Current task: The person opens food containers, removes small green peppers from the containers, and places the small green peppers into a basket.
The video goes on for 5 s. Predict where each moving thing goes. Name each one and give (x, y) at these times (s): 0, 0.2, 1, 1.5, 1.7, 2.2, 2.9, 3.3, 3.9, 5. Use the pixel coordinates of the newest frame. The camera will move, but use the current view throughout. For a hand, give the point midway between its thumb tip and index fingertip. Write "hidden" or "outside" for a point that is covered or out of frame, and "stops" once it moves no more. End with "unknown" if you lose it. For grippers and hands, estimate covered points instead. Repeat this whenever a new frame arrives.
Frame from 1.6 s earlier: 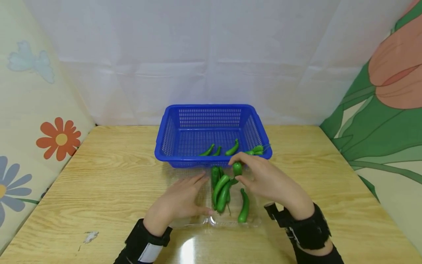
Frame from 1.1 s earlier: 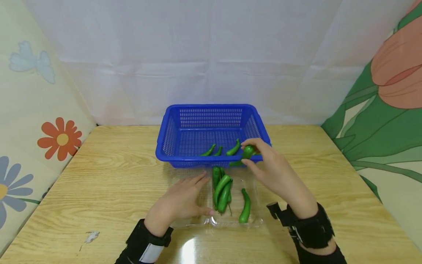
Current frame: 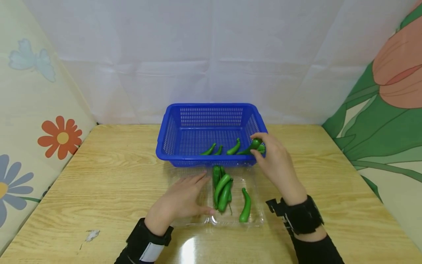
small green pepper: (247, 206) (247, 206) (247, 206) (247, 206) (247, 206) (247, 206) (247, 206) (247, 206) (243, 215) (234, 203)
right hand: (261, 144) (260, 145) (257, 147) (255, 150) (253, 155) (243, 167) (245, 196) (251, 211) (254, 217) (244, 206)

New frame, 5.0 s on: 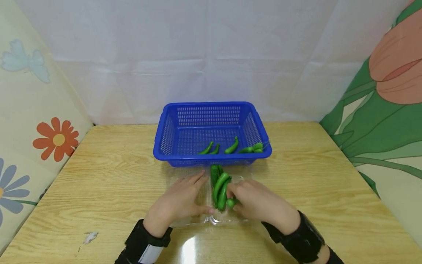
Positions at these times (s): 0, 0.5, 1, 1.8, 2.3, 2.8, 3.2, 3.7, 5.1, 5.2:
small green pepper: (232, 202) (234, 197) (236, 190) (239, 161) (242, 152) (246, 148) (245, 148) (227, 152) stops
right hand: (242, 205) (244, 201) (245, 193) (250, 163) (253, 155) (256, 150) (256, 150) (253, 152) (235, 172) (235, 173)

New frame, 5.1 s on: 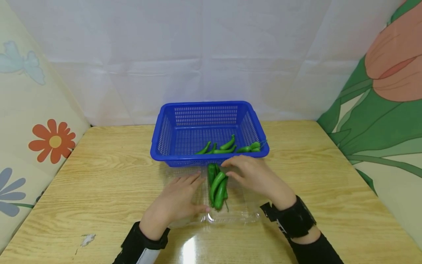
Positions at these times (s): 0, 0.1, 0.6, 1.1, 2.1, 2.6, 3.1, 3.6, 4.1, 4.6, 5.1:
curved light green pepper: (216, 183) (216, 183) (216, 183) (216, 184) (219, 184) (221, 180) (222, 175) (223, 170) (225, 156) (234, 144) (237, 145)
right hand: (233, 171) (232, 173) (230, 176) (230, 177) (234, 180) (236, 176) (239, 171) (240, 166) (244, 155) (254, 146) (254, 147)

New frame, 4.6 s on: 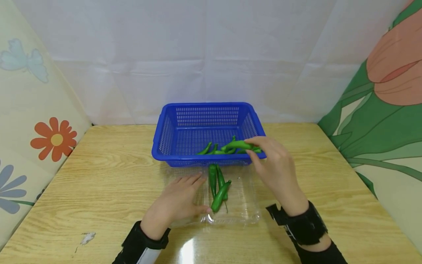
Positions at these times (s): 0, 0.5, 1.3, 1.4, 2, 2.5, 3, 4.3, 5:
right hand: (255, 147) (255, 148) (253, 150) (253, 150) (246, 158) (240, 172) (237, 183) (236, 192) (238, 187)

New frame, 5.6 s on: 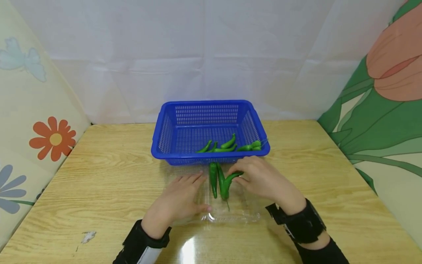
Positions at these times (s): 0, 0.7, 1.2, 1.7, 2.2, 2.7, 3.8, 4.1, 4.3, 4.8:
plump green pepper: (228, 182) (231, 166) (234, 154) (235, 148) stops
right hand: (240, 179) (243, 164) (248, 153) (251, 151) (249, 152) (250, 150) (247, 153) (246, 154) (245, 155) (238, 166)

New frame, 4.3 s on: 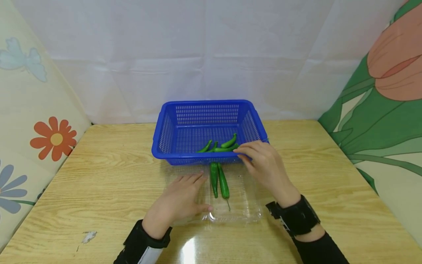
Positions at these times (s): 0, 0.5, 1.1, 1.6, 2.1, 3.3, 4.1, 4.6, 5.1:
long-stemmed green pepper: (224, 182) (224, 182) (224, 182) (224, 182) (223, 183) (228, 190) (228, 186) (226, 176) (226, 170)
right hand: (246, 155) (239, 166) (236, 179) (235, 187) (235, 189) (236, 194) (236, 189) (234, 180) (234, 171)

